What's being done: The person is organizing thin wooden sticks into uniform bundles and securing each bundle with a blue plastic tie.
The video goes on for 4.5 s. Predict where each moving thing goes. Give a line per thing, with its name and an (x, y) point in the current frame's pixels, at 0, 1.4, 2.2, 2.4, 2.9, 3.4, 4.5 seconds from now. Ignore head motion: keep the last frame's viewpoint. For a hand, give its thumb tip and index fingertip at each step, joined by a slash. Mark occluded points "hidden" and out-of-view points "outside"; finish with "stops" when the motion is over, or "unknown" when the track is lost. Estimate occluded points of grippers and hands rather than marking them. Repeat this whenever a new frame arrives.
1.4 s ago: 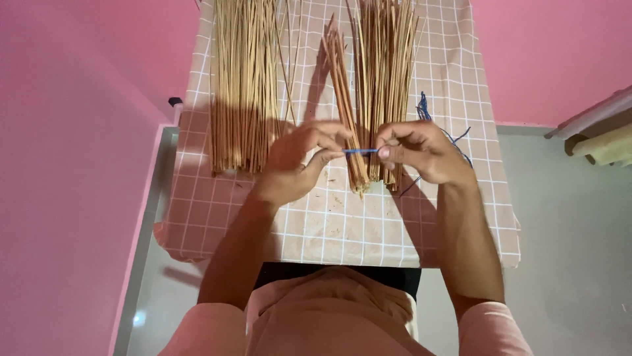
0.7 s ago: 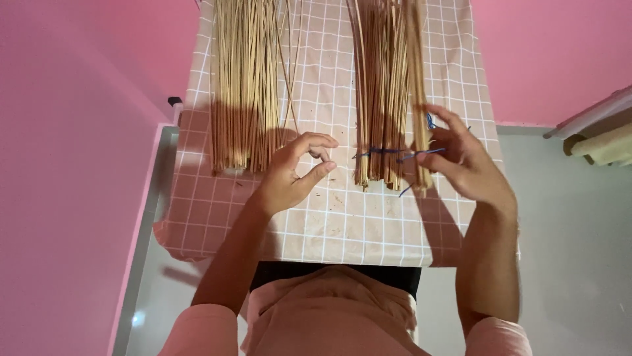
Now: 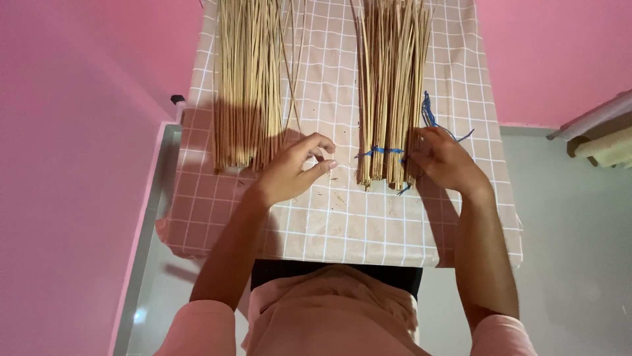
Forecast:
handful of untied wooden sticks: hidden (278, 79) (270, 65) (287, 61) (303, 49) (368, 46) (351, 52)
left hand: (331, 163)/(332, 151) (279, 82)/(274, 60) (277, 49)/(255, 22) (297, 27)/outside (320, 7)/outside (363, 88)/(357, 79) (354, 104)/(359, 100)
right hand: (414, 161)/(416, 133) (360, 161)/(355, 128) (290, 168)/(303, 178) (295, 162)/(281, 139) (324, 146)/(323, 126) (305, 77)/(342, 7) (390, 23)/(355, 36)

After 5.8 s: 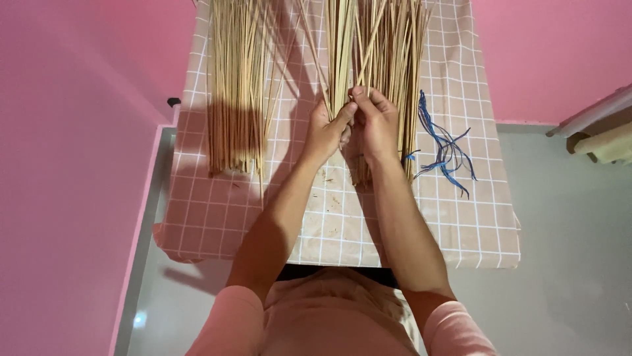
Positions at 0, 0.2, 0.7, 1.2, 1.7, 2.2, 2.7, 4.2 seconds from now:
left hand: (350, 103)/(343, 106) (345, 90)/(345, 99) (342, 88)/(343, 99) (346, 94)/(346, 100) stops
right hand: (361, 88)/(357, 92) (372, 77)/(362, 83) (354, 78)/(350, 79) (371, 85)/(359, 91) (363, 81)/(353, 86) (360, 85)/(351, 93) (379, 80)/(362, 88) (343, 102)/(343, 113)

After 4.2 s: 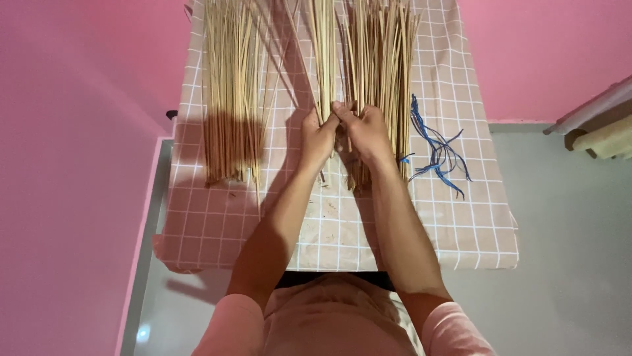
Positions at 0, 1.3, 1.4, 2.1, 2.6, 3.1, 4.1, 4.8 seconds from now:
handful of untied wooden sticks: (325, 63) (309, 63) (314, 65) (332, 64) (322, 66) (329, 65) (330, 67) (304, 68)
left hand: (338, 105)/(339, 113) (334, 106)/(332, 98) (331, 101)/(332, 113) (341, 105)/(342, 114) (331, 101)/(336, 109) (340, 104)/(344, 108) (339, 106)/(343, 114) (326, 100)/(330, 110)
right hand: (336, 108)/(336, 119) (370, 91)/(360, 93) (379, 85)/(368, 89) (358, 92)/(352, 113) (381, 87)/(370, 98) (371, 88)/(353, 103) (373, 91)/(360, 95) (413, 91)/(388, 124)

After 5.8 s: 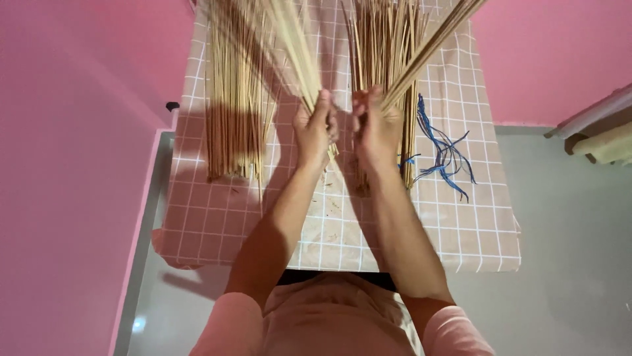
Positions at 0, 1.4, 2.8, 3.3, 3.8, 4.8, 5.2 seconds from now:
handful of untied wooden sticks: (301, 59) (372, 61) (351, 62) (344, 63) (343, 64) (336, 65) (338, 65)
left hand: (321, 88)/(326, 101) (348, 147)/(351, 141) (354, 108)/(355, 106) (349, 106)/(351, 101) (350, 104)/(352, 102) (346, 105)/(347, 101) (343, 105)/(347, 101)
right hand: (383, 83)/(358, 106) (331, 114)/(348, 127) (358, 92)/(360, 88) (352, 95)/(354, 94) (357, 89)/(353, 94) (348, 95)/(352, 92) (381, 83)/(363, 92)

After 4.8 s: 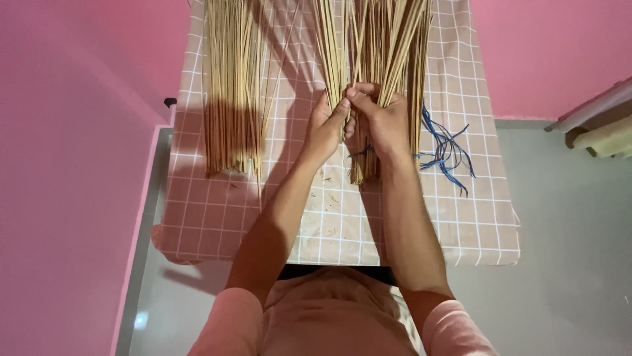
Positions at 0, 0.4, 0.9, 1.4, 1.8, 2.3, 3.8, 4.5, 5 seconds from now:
handful of untied wooden sticks: (335, 59) (337, 59) (349, 58) (338, 59) (404, 60) (397, 60) (405, 58) (401, 59) (419, 58)
left hand: (345, 100)/(346, 96) (342, 100)/(346, 96) (352, 101)/(352, 100) (344, 100)/(347, 98) (345, 98)/(349, 100) (346, 96)/(349, 106) (348, 97)/(355, 95) (349, 100)/(354, 116) (344, 98)/(350, 101)
right hand: (347, 90)/(351, 86) (380, 77)/(362, 87) (365, 82)/(362, 83) (377, 75)/(364, 79) (387, 78)/(370, 84) (362, 82)/(357, 93) (381, 79)/(367, 88) (370, 81)/(363, 88) (386, 79)/(377, 95)

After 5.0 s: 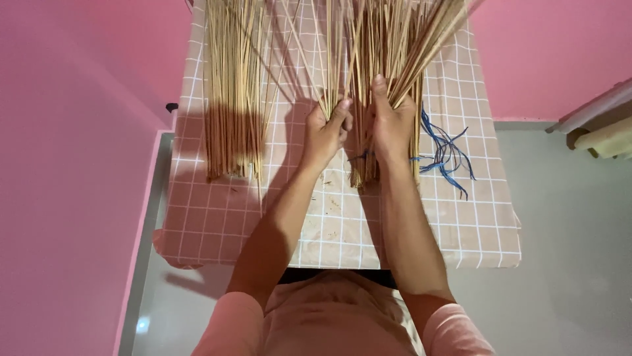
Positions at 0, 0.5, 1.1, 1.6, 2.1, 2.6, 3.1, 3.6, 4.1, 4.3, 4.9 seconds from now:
handful of untied wooden sticks: (417, 59) (403, 59) (400, 59) (405, 59) (421, 55) (387, 55) (354, 45) (360, 46) (324, 46) (311, 45) (296, 48)
left hand: (342, 100)/(349, 103) (344, 98)/(355, 102) (345, 101)/(355, 103) (356, 109)/(356, 104) (298, 102)/(300, 101) (295, 116)/(268, 84) (390, 59)/(383, 49) (387, 65)/(362, 84) (358, 49)/(345, 65) (334, 31)/(337, 71) (324, 36)/(343, 40)
right hand: (384, 80)/(376, 97) (372, 83)/(362, 95) (372, 80)/(363, 88) (355, 80)/(358, 79) (383, 83)/(368, 98) (333, 103)/(341, 127) (318, 127)/(323, 123) (325, 129)/(322, 119) (323, 122)/(328, 135) (319, 129)/(329, 138) (311, 127)/(322, 109)

